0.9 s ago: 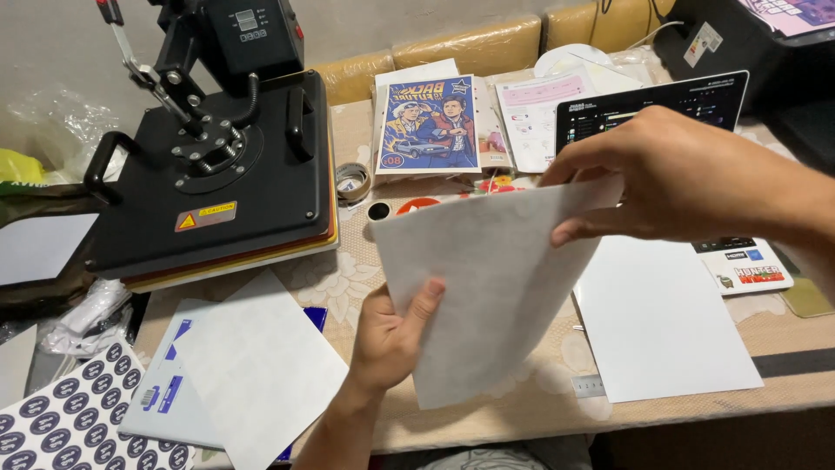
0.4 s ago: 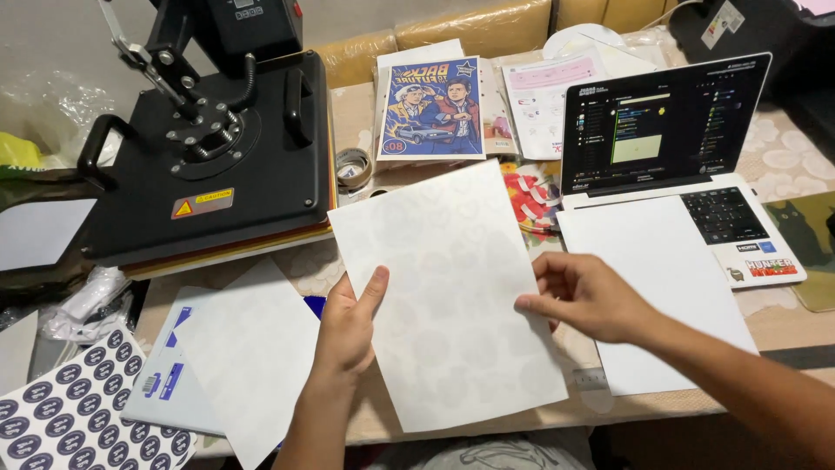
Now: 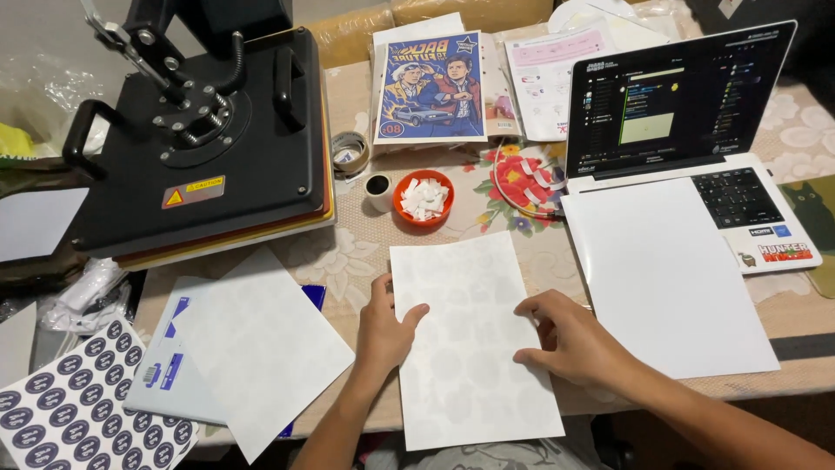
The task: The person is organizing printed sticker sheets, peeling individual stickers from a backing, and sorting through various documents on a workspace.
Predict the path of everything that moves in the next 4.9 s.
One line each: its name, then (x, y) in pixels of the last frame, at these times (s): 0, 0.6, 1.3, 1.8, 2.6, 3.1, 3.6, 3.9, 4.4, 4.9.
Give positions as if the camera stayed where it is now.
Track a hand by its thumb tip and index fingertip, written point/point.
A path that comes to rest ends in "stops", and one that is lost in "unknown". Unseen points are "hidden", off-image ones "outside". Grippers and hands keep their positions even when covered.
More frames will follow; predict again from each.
small white adhesive strip: hidden hidden hidden (411, 189) (447, 290) (450, 302) (455, 299) (458, 304) (466, 304) (468, 304)
left hand: (425, 306)/(394, 279) (423, 306)/(401, 304) (423, 307)/(399, 303) (422, 308)/(398, 298) (438, 297)/(440, 293) (446, 312)/(458, 305) (456, 314)/(462, 311) (456, 313)/(463, 311) (460, 312)/(468, 313) (461, 311)/(469, 308)
right hand: (518, 355)/(520, 310) (489, 279)/(483, 248) (427, 198)/(430, 196) (430, 196)/(430, 196) (457, 300)/(456, 294) (460, 318)/(452, 302) (461, 318)/(461, 305) (460, 319)/(461, 303) (467, 318)/(467, 302) (472, 315)/(469, 299)

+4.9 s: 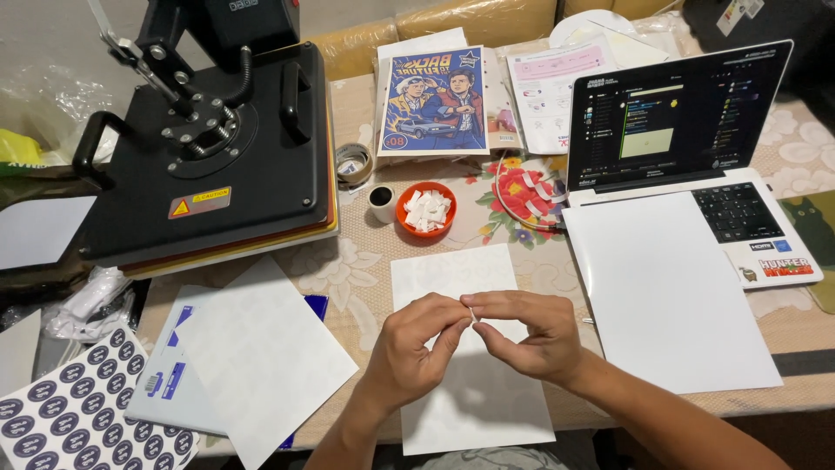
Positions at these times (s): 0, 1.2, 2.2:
small white adhesive strip: (471, 315) (499, 369) (497, 368)
left hand: (464, 322)/(472, 319) (538, 175)/(531, 186) (446, 287)/(432, 256)
right hand: (475, 326)/(472, 309) (510, 366)/(503, 361) (503, 370)/(504, 353)

